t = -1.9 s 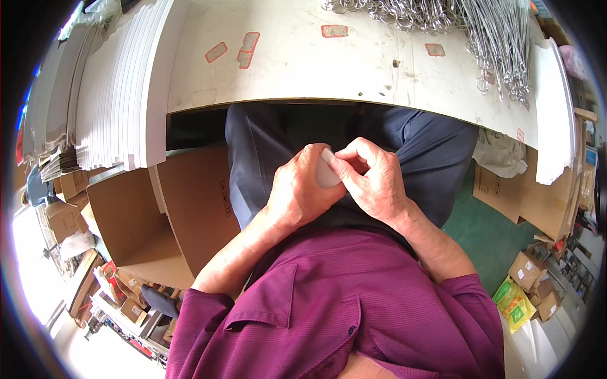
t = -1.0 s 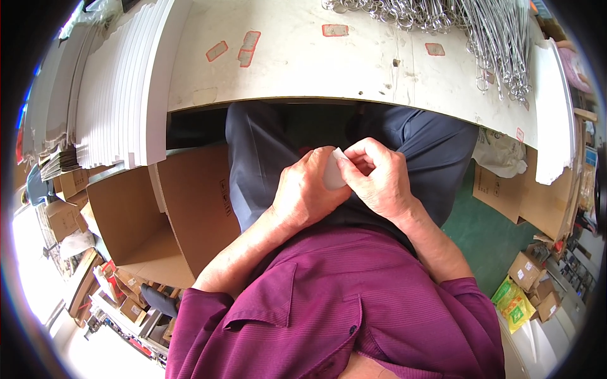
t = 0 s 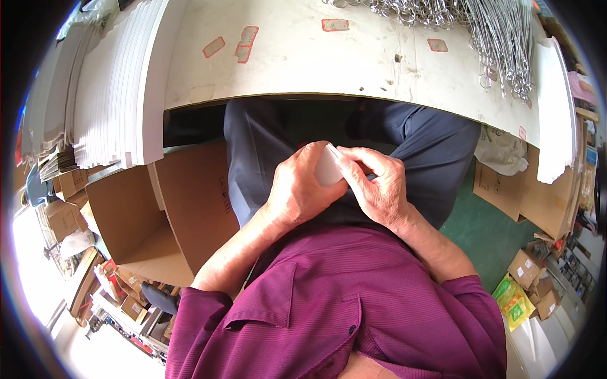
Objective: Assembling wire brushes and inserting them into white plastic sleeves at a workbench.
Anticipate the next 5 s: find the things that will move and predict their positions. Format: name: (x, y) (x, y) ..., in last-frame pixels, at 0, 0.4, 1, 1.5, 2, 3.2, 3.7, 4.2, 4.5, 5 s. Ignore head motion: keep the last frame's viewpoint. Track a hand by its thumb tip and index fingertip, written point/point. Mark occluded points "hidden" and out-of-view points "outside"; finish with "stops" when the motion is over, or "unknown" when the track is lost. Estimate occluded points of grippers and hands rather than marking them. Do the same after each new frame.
long white cardboard sleeve box: (327, 168) (324, 166) (307, 181) (234, 132) (167, 69) stops
long white cardboard sleeve box: hidden hidden hidden hidden hidden (552, 106) (545, 95) (549, 101) (465, 17) (333, 114)
left hand: (343, 177)/(329, 147) (338, 176)/(324, 145) (344, 179)/(322, 145) (239, 136)/(226, 126) (170, 49)/(158, 31) (249, 49)/(241, 34) (249, 51)/(238, 37) (256, 51)/(244, 36) (283, 69)/(276, 55) (376, 162)/(382, 111)
right hand: (339, 161)/(341, 153) (332, 175)/(334, 142) (342, 157)/(336, 132) (388, 75)/(386, 67) (385, 66)/(385, 61) (538, 157)/(554, 146) (539, 150)/(553, 140) (541, 137)/(553, 138) (491, 127)/(514, 91) (424, 164)/(421, 115)

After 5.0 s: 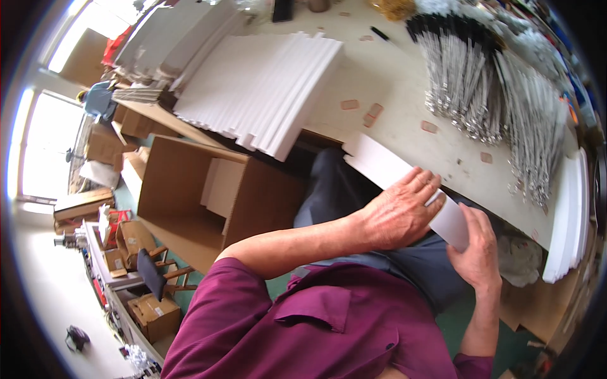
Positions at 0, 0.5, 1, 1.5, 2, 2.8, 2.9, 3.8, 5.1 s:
long white cardboard sleeve box: (410, 187) (393, 203) (383, 202) (377, 212) (370, 217) (352, 219) (350, 220) (366, 215) (371, 218)
left hand: (427, 227)/(443, 193) (423, 234)/(438, 201) (420, 224)/(428, 195) (402, 229)/(409, 203) (399, 231)/(406, 205) (390, 235)/(403, 208) (388, 233)/(402, 207) (396, 230)/(409, 208) (395, 240)/(405, 217)
right hand: (456, 243)/(465, 204) (447, 242)/(455, 206) (439, 229)/(451, 192) (433, 228)/(448, 205) (431, 233)/(444, 215) (410, 234)/(418, 223) (411, 234)/(415, 225) (419, 238)/(433, 217) (409, 244)/(419, 216)

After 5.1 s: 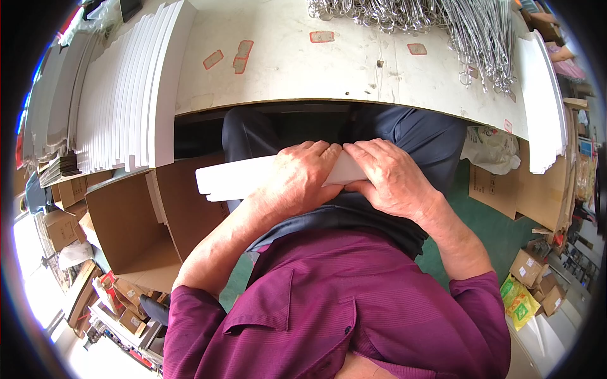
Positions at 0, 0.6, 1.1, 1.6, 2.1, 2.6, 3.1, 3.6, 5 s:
long white cardboard sleeve box: (296, 171) (308, 170) (313, 166) (311, 167) (301, 87) (316, 76) (325, 85) (326, 125) (328, 167)
left hand: (336, 184)/(335, 154) (333, 185)/(331, 152) (322, 187)/(319, 149) (324, 186)/(320, 151) (319, 112)/(320, 60) (317, 98)/(311, 57) (278, 110)/(256, 57) (288, 151)/(287, 109) (339, 175)/(335, 152)
right hand: (354, 182)/(352, 146) (355, 183)/(354, 148) (358, 183)/(358, 147) (351, 184)/(352, 149) (377, 111)/(372, 65) (366, 99)/(360, 68) (383, 106)/(397, 62) (403, 123)/(395, 91) (339, 172)/(341, 175)

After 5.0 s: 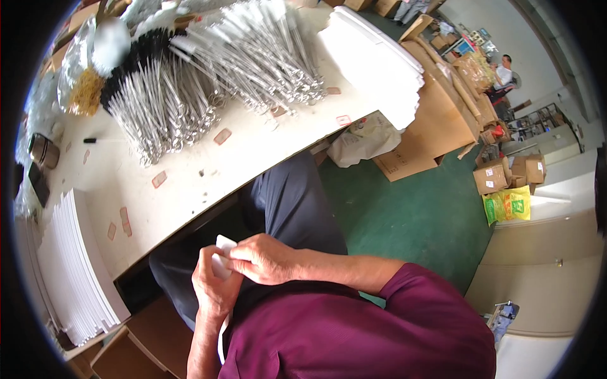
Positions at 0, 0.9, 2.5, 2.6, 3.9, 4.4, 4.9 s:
long white cardboard sleeve box: (223, 265) (225, 276) (231, 272) (232, 272) (225, 269) (212, 284) (149, 267)
left hand: (236, 265)/(221, 252) (236, 261)/(217, 251) (252, 273)/(226, 257) (252, 273)/(226, 257) (242, 270)/(223, 254) (239, 277)/(209, 259) (164, 254)/(135, 250)
right hand: (231, 265)/(237, 265) (233, 267)/(221, 247) (232, 249)/(241, 254) (232, 249)/(242, 254) (231, 271)/(220, 244) (224, 248)/(212, 229) (205, 187)/(202, 175)

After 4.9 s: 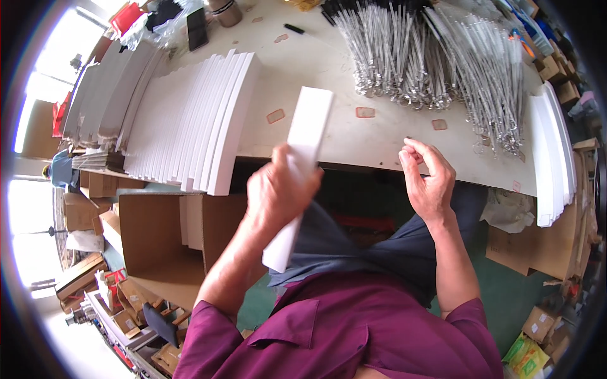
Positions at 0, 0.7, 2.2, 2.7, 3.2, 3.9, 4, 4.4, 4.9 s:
long white cardboard sleeve box: (299, 172) (286, 115) stops
ring of black-bristled wire brushes: hidden hidden (363, 35) (376, 40) (396, 74) (501, 166) stops
left hand: (316, 172)/(287, 148) (357, 82)/(350, 77) (368, 43)/(365, 45) (377, 71)/(379, 65) (400, 160)/(407, 154) (452, 161)/(452, 154) (463, 155)/(463, 146) (471, 138)/(470, 119) (462, 129)/(459, 122)
right hand: (406, 153)/(410, 141) (411, 150)/(412, 145) (410, 149)/(411, 146) (389, 33)/(368, 43) (389, 56)/(374, 59) (503, 163)/(490, 161) (501, 164)/(489, 160) (498, 164)/(485, 163) (497, 163)/(484, 162)

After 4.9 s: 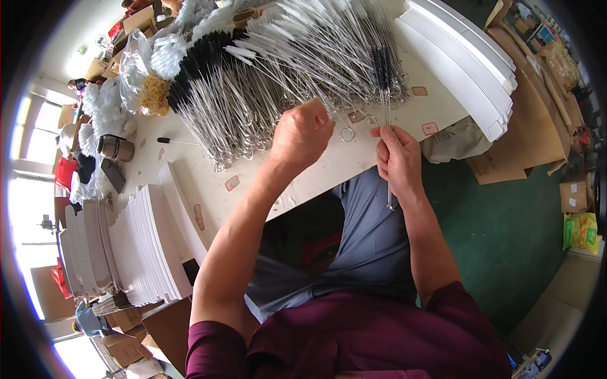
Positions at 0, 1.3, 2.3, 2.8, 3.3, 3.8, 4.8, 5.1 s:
ring of black-bristled wire brushes: (387, 123) (344, 61) (338, 59) (323, 60) (234, 144) (220, 174) (225, 171) (230, 180)
ring of white-bristled wire brushes: (286, 85) (256, 81) (183, 118) (158, 231) (181, 254) (180, 234) (181, 224) (186, 219)
left hand: (327, 123)/(319, 120) (284, 115)/(281, 113) (120, 140)/(122, 131) (85, 209)/(91, 212) (103, 208)/(114, 203) (110, 197)/(121, 190) (107, 187)/(122, 186) (107, 182)/(122, 179)
right hand: (385, 125)/(371, 135) (332, 48)/(323, 61) (330, 49)/(323, 62) (315, 53)/(310, 69) (240, 151)/(243, 176) (234, 191)/(239, 208) (237, 187)/(243, 206) (244, 195)/(251, 213)

